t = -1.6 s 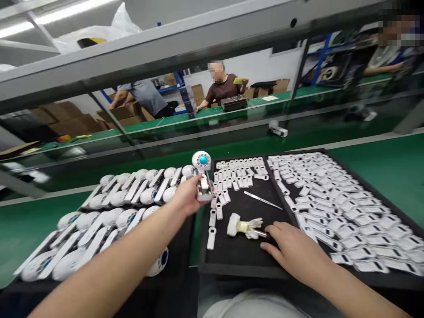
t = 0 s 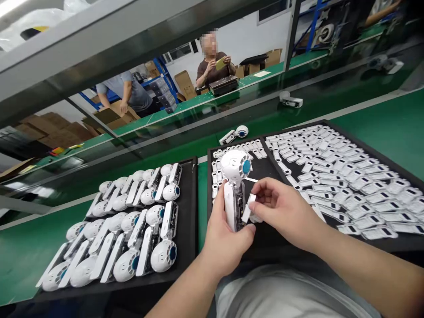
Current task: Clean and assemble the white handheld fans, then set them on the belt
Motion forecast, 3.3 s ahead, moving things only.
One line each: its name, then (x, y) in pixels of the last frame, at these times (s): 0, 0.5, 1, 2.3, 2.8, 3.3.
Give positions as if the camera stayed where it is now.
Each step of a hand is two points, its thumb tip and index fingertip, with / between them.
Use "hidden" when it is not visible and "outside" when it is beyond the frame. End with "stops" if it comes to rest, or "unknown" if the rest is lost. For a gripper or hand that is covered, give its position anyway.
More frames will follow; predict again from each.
white handheld fan with blue center: (235, 185) (224, 191) (210, 183) (206, 191) (211, 183) (214, 194)
small white cover plate: (248, 208) (231, 205) (218, 195) (212, 205) (218, 198) (221, 209)
hammer with white cloth-wrapped head: (265, 216) (264, 216) hidden (278, 200) (272, 228) (312, 228)
left hand: (254, 225)/(228, 183) (242, 217)/(228, 188) (232, 214)/(219, 187) (206, 200)/(212, 192) (195, 189)/(216, 182) (194, 192)/(215, 182)
right hand: (249, 205)/(251, 198) (258, 220)/(255, 198) unknown

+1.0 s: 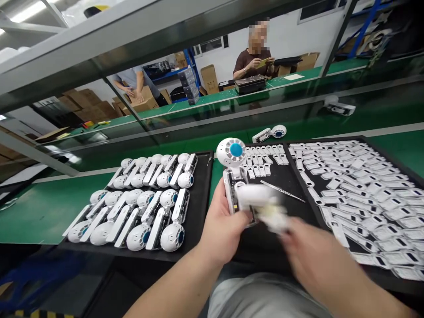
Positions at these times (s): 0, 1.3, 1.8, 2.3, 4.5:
white handheld fan with blue center: (235, 177) (228, 183) (234, 177) (237, 188) (238, 189)
small white cover plate: (240, 190) (231, 199) (238, 193) (241, 205) (240, 205)
hammer with white cloth-wrapped head: hidden (292, 211) (283, 237) (330, 248) (302, 224)
left hand: (253, 211)/(241, 182) (227, 192)/(232, 186) (217, 179)/(238, 177) (218, 182)/(237, 177) (215, 184)/(237, 180)

